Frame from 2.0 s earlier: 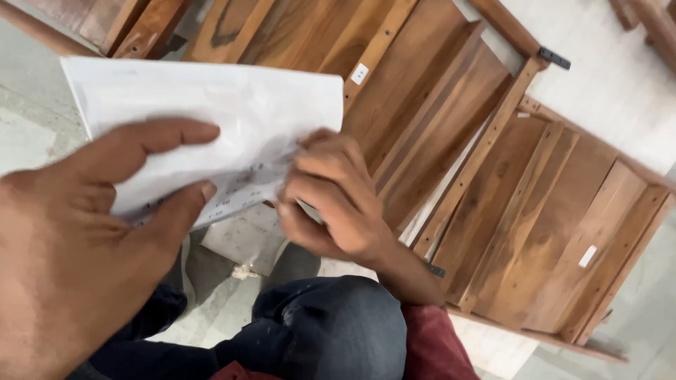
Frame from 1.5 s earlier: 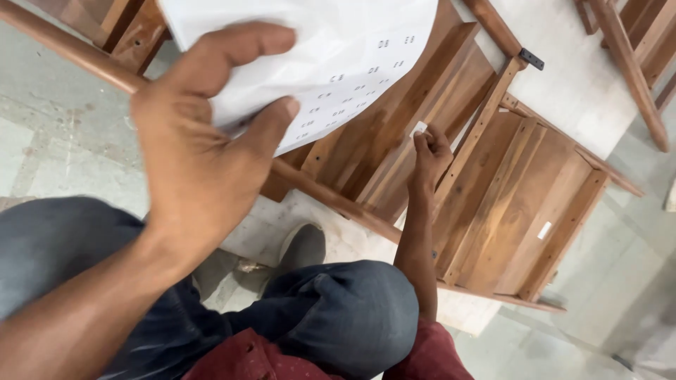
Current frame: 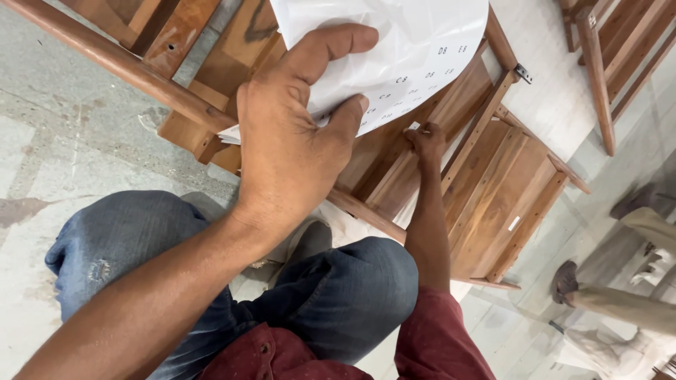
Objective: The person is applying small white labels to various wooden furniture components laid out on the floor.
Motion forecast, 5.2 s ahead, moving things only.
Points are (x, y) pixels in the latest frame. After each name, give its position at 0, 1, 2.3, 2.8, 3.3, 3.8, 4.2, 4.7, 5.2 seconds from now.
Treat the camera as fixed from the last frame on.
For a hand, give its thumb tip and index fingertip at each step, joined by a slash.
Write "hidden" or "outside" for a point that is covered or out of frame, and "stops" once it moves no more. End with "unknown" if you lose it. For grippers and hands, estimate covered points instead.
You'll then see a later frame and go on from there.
white printed label sheets: (386, 58) (390, 70) (434, 91) (421, 98) (427, 106) (419, 100) (417, 100) (422, 104) (409, 92)
small white label: (413, 127) (422, 130) hidden (427, 135) stops
small white label: hidden hidden hidden (549, 156) (475, 175) (479, 174) (474, 173) stops
left hand: (356, 98)/(372, 37) (364, 80)/(362, 57) (394, 143)/(421, 75) (380, 139)/(398, 73) (398, 135)/(412, 74) (393, 130)/(403, 73) (390, 134)/(397, 77) (393, 137)/(400, 82) (378, 125)/(387, 65)
right hand: (407, 128)/(416, 132) (422, 122)/(426, 130) (428, 128)/(447, 113) (521, 152)/(527, 151) (465, 171)/(464, 171) (468, 167)/(477, 166) (462, 166)/(456, 170) (458, 167)/(453, 164) (452, 167)/(440, 167)

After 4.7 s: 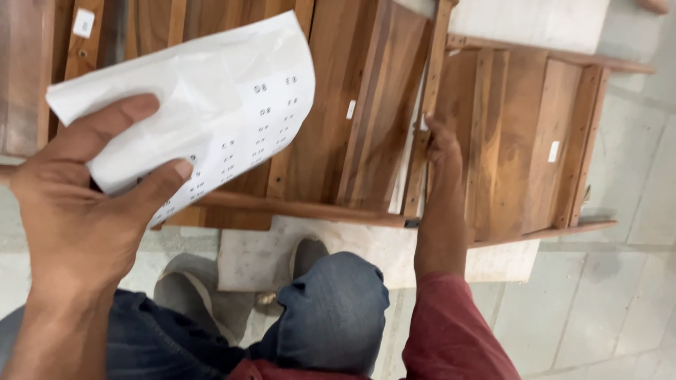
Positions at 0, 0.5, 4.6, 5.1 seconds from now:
white printed label sheets: (201, 111) (187, 105) hidden hidden
left hand: (185, 159)/(153, 105) (167, 155)/(128, 98) unknown
right hand: (428, 111)/(424, 110) (414, 117)/(406, 122) (291, 172)/(298, 159) (280, 198)/(285, 188)

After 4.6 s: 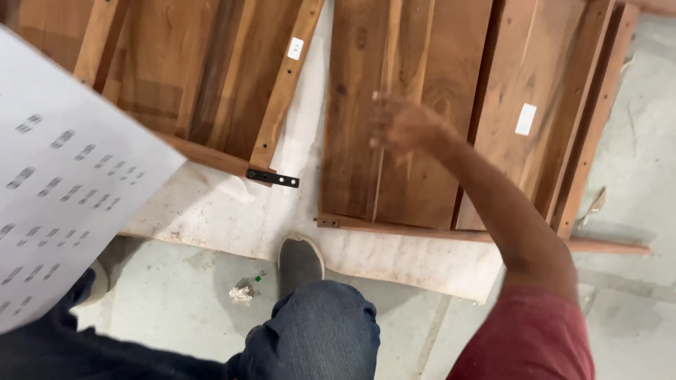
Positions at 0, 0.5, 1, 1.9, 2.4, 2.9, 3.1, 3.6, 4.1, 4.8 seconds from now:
white printed label sheets: hidden hidden hidden outside outside outside outside outside outside (53, 82)
right hand: (368, 149)/(377, 135) (353, 180)/(360, 169) (323, 298)/(319, 290) unknown

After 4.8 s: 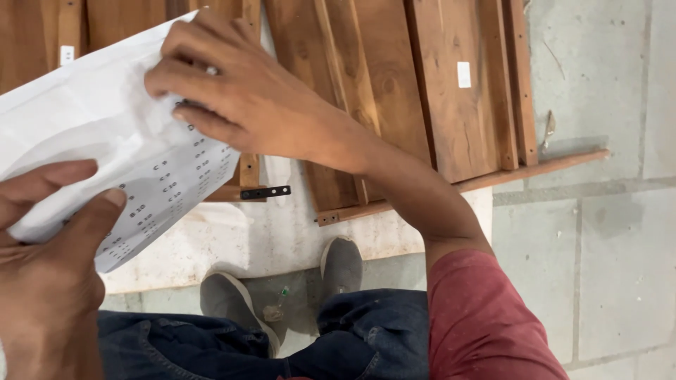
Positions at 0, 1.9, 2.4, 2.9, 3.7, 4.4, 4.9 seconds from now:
white printed label sheets: (121, 148) (98, 205) hidden hidden (228, 40) (172, 119) (118, 196)
wooden panel with batten: (354, 84) (354, 84) (354, 84) (354, 84) (354, 84) (354, 84) (343, 97)
left hand: (117, 198)/(87, 175) (38, 211)/(68, 214) unknown
right hand: (182, 120)/(166, 98) (325, 58)/(329, 60) (343, 64)/(352, 43) (352, 66)/(357, 36) (353, 62)/(362, 56) (358, 69)/(362, 55) (346, 117)/(361, 117)

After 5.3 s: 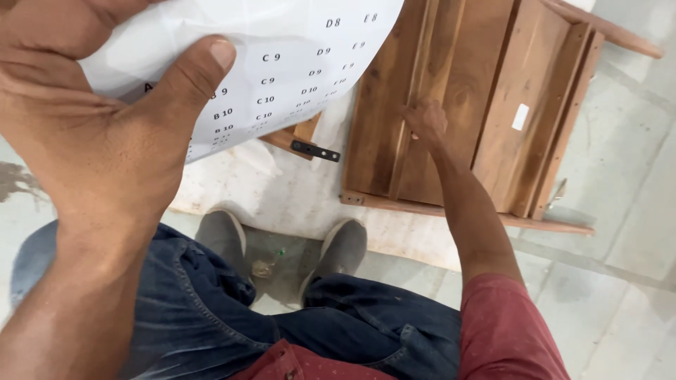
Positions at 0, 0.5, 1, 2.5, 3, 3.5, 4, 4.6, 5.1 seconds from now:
white printed label sheets: (264, 63) (305, 39) (316, 30) (293, 71) (285, 62) (296, 70) stops
wooden panel with batten: (423, 100) (433, 101) (418, 119) stops
small white label: hidden hidden hidden hidden hidden (567, 90) (475, 123) (466, 125) (469, 123)
left hand: (200, 76)/(187, 39) (259, 61)/(242, 15) (278, 57)/(260, 8) (261, 90)/(247, 27) (250, 78)/(232, 19) (254, 66)/(224, 17) (265, 78)/(234, 24) (260, 80)/(230, 34) (261, 79)/(235, 29)
right hand: (399, 107)/(410, 115) (373, 102)/(376, 112) (367, 70)/(378, 69) (342, 92)/(350, 55) (346, 78)/(347, 69) (487, 92)/(492, 95) (456, 126)/(456, 126) (448, 129)/(456, 134) (439, 155)/(445, 141)

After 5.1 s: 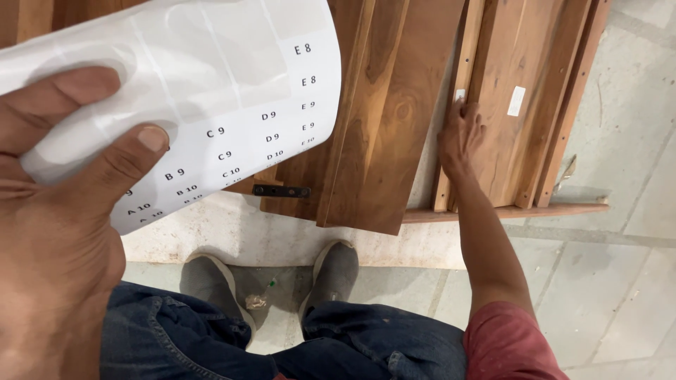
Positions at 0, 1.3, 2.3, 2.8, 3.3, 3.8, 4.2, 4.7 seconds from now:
white printed label sheets: (201, 106) (214, 104) (286, 103) (507, 128) (583, 132) (617, 182) (601, 197) (377, 189)
left hand: (153, 129)/(107, 84) (169, 131)/(120, 90) (242, 137)/(218, 97) (434, 185)/(429, 115) (490, 200)/(513, 121) (523, 235)/(559, 176) (516, 238)/(561, 215) (352, 213)/(353, 182)
right hand: (454, 121)/(458, 104) (443, 119)/(447, 106) (467, 149)/(460, 135) (578, 163)/outside outside outside (653, 234)/outside (486, 218)/(497, 213)

